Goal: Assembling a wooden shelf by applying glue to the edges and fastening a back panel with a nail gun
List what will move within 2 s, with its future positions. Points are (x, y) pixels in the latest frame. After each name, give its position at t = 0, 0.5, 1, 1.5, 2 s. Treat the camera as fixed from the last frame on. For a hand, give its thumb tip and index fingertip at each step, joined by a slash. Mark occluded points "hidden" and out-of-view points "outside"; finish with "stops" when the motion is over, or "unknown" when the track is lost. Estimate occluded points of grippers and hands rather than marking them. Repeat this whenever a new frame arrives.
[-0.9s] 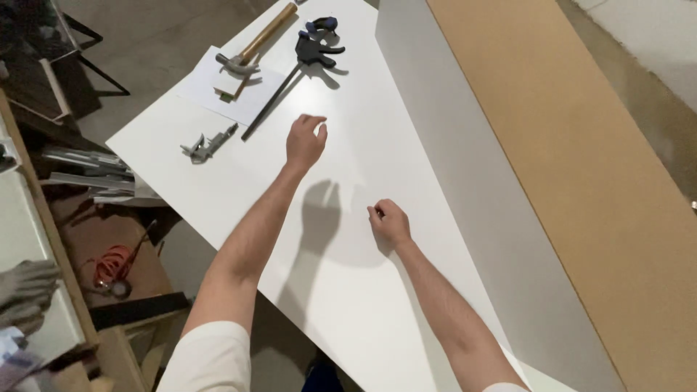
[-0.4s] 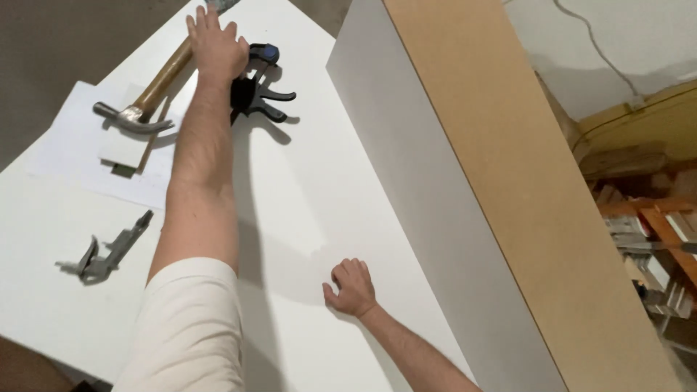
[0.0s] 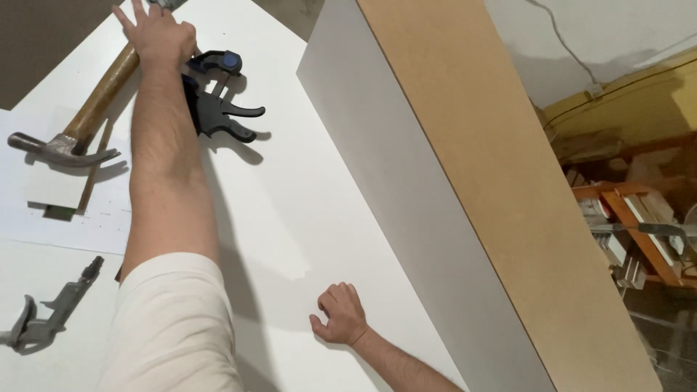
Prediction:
gray striped cloth: (167, 4) (315, 271) outside outside outside
left hand: (182, 23)/(168, 17) (280, 258)/(277, 244) outside outside outside
right hand: (313, 313)/(325, 307) (308, 307)/(321, 302) outside outside outside/(650, 385)

